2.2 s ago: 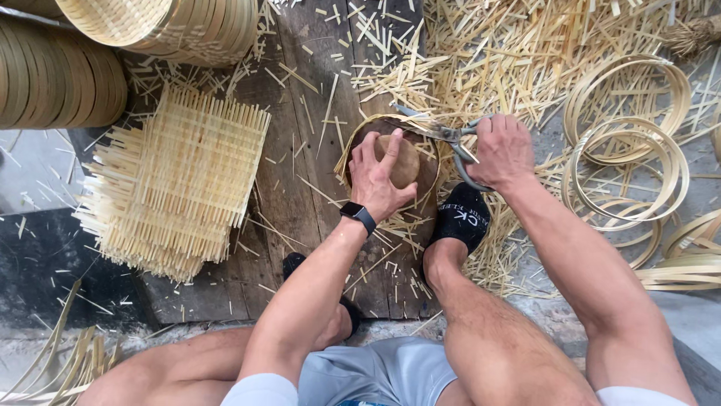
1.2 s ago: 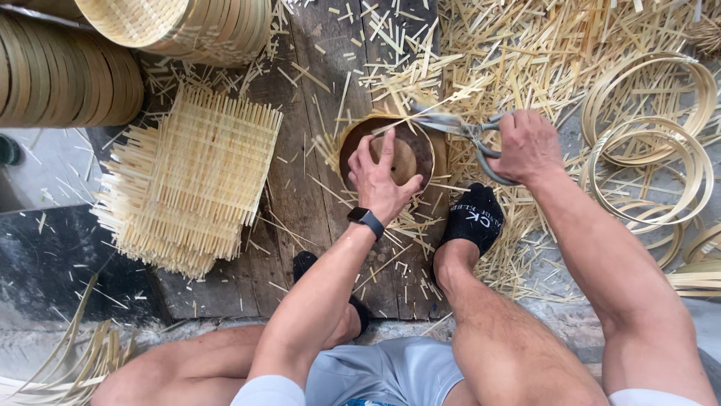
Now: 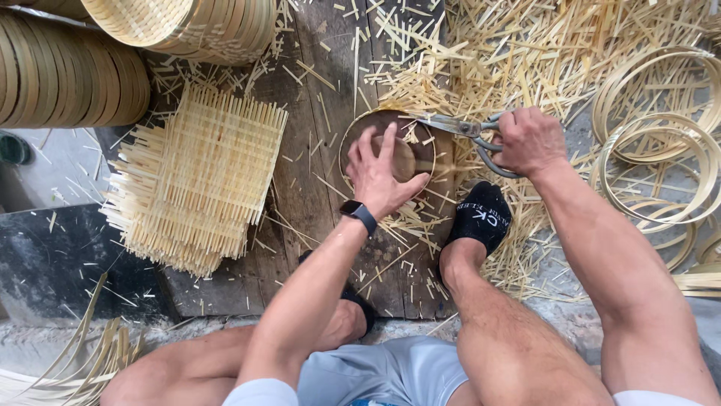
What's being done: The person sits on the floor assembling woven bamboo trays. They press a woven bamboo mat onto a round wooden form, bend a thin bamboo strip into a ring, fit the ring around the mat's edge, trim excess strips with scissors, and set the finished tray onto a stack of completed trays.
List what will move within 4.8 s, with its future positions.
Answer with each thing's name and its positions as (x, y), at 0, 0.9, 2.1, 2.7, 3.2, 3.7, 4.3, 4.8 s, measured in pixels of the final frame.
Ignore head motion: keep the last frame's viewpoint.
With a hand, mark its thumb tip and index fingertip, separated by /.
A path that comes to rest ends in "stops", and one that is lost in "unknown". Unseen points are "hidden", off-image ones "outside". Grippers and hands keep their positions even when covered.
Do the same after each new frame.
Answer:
large metal scissors: (469, 130) (458, 129) (541, 84) stops
round dark wooden form: (389, 156) (400, 167) (407, 170) (409, 153) (433, 153) (500, 161) (424, 128) (441, 138)
round woven bamboo tray: (389, 156) (399, 167) (407, 170) (409, 154) (422, 144) (373, 133) (169, 8) outside
left hand: (419, 185)/(402, 122) (387, 208)/(430, 171) (372, 157)/(366, 148) (388, 185)/(393, 187) (416, 175)/(401, 146) (345, 110)/(321, 105) (212, 27)/(225, 12) outside
right hand: (491, 134)/(509, 127) (476, 145)/(499, 129) (451, 169)/(455, 171) (444, 175)/(448, 178) (424, 161)/(435, 132) (533, 170)/(506, 149) (457, 150)/(452, 139) (465, 149)/(461, 148)

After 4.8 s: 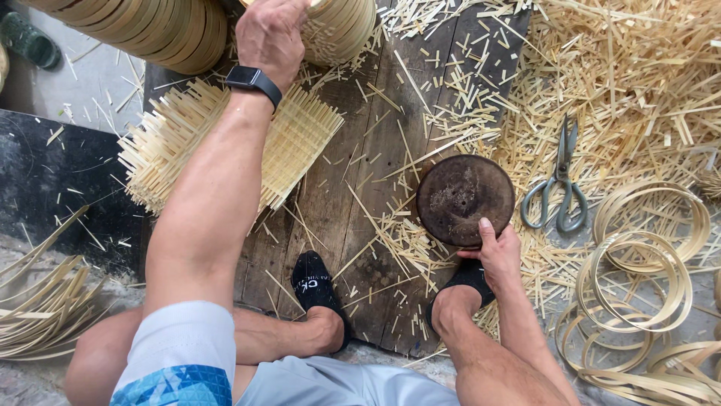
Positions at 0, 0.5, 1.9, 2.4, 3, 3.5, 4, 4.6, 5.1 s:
round dark wooden form: (465, 201) (455, 190) hidden hidden hidden hidden hidden hidden hidden
round woven bamboo tray: (295, 3) hidden outside stops
square woven bamboo mat: (270, 141) (270, 141) (434, 195) (422, 201) stops
thin bamboo strip ring: (636, 281) (636, 281) (636, 281) (647, 301) outside outside outside (438, 286) (412, 264)
right hand: (484, 218)/(478, 215) (470, 213)/(460, 210) (465, 210)/(472, 203) (578, 258)/(607, 266) outside outside (476, 292)/(481, 287) (588, 195)/(541, 212) (500, 199)/(491, 211)

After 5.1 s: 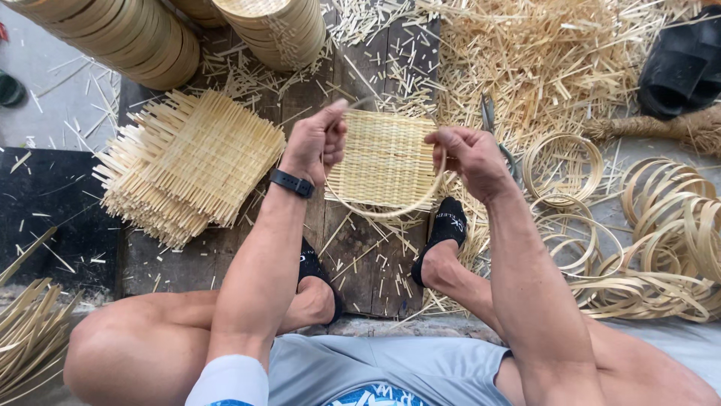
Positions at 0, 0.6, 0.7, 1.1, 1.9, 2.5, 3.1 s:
thin bamboo strip ring: (383, 178) (379, 164) (380, 163) (379, 165) (387, 155) stops
left hand: (341, 105)/(339, 125) (343, 157)/(341, 145) (342, 156)/(340, 148) (344, 157)/(339, 149) (389, 129)/(388, 122) (392, 129)/(395, 124) (392, 128)/(388, 135)
right hand: (439, 134)/(435, 147) (417, 167)/(420, 163) (418, 167)/(422, 164) (418, 168)/(421, 165) (366, 210)/(375, 162) (361, 207)/(364, 169) (416, 114)/(407, 122)

